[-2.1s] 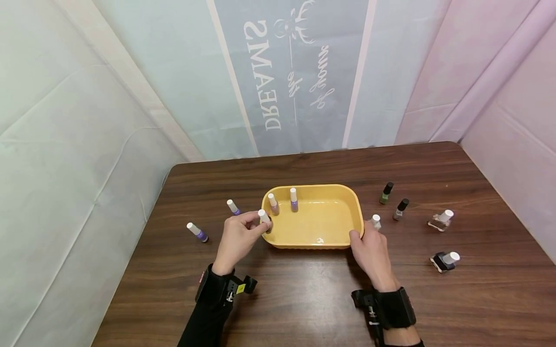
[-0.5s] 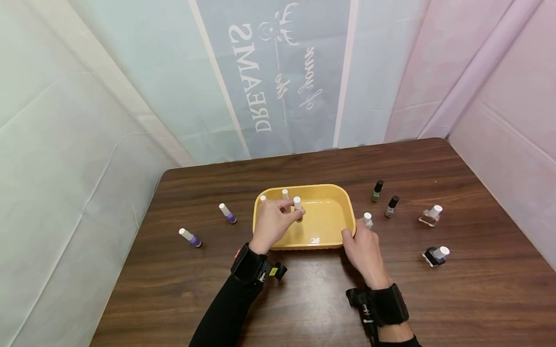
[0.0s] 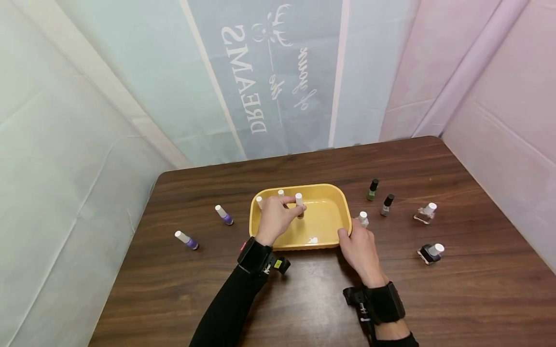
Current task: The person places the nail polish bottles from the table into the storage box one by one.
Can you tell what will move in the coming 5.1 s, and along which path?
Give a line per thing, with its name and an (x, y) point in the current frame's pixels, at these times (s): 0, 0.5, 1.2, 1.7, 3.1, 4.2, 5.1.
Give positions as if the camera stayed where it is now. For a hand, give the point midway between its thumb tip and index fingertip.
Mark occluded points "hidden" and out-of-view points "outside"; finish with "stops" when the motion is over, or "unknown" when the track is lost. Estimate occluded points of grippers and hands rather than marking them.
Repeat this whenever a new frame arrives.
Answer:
left hand: (308, 207) (308, 203) (308, 202) (307, 202) (305, 200) (304, 199) (304, 195)

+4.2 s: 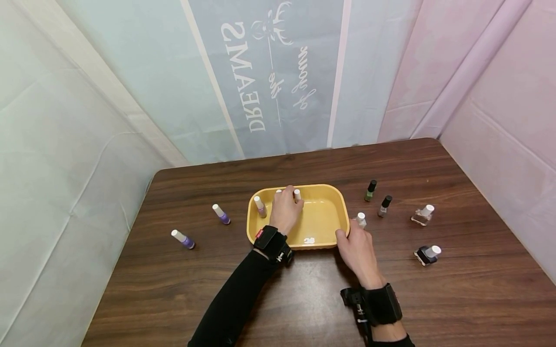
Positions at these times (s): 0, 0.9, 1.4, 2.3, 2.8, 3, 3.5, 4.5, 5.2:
left hand: (302, 199) (302, 195) (298, 190) (211, 217) (171, 237) (174, 238) (181, 237) (186, 236) (187, 236)

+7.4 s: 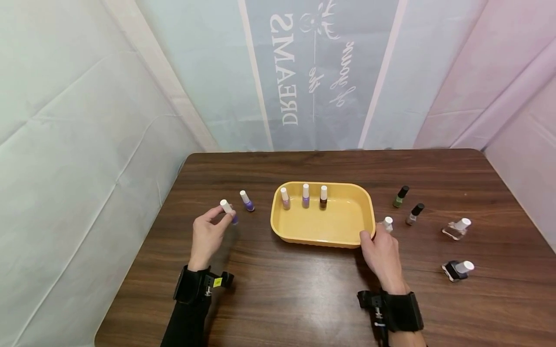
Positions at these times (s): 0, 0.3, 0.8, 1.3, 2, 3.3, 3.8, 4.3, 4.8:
purple nail polish bottle with white cap: (229, 212) (238, 210) (260, 207) (288, 203) (316, 203) (346, 203) stops
left hand: (235, 210) (245, 208) (267, 207) (295, 205) (324, 205) (355, 207) stops

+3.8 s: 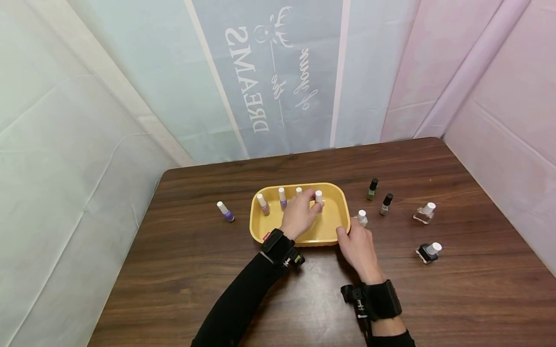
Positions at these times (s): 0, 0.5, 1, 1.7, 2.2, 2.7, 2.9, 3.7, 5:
left hand: (326, 203) (327, 202) (327, 202) (326, 199) (325, 196) (325, 196) (324, 196) (323, 197) (251, 187)

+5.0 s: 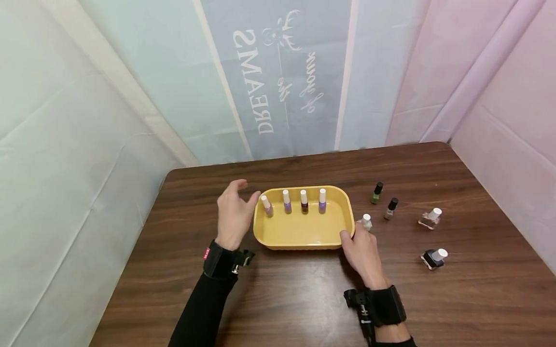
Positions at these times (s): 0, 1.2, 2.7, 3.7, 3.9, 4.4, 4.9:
left hand: (256, 188) (227, 213) (231, 213) (231, 212) (230, 211) (232, 207) (237, 204)

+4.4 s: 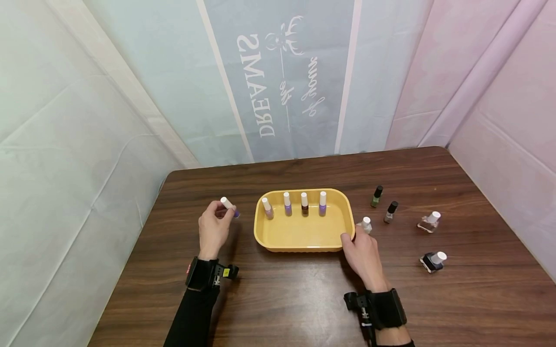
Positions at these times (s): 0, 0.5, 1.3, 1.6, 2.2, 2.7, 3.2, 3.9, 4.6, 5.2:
purple nail polish bottle with white cap: (230, 207) (235, 205) (255, 202) (266, 203) (286, 206) (302, 209) (312, 212) (326, 212) (335, 211) (337, 211)
left hand: (234, 208) (239, 206) (260, 203) (272, 204) (292, 207) (308, 213) (319, 214) (334, 215) (342, 214) (343, 215)

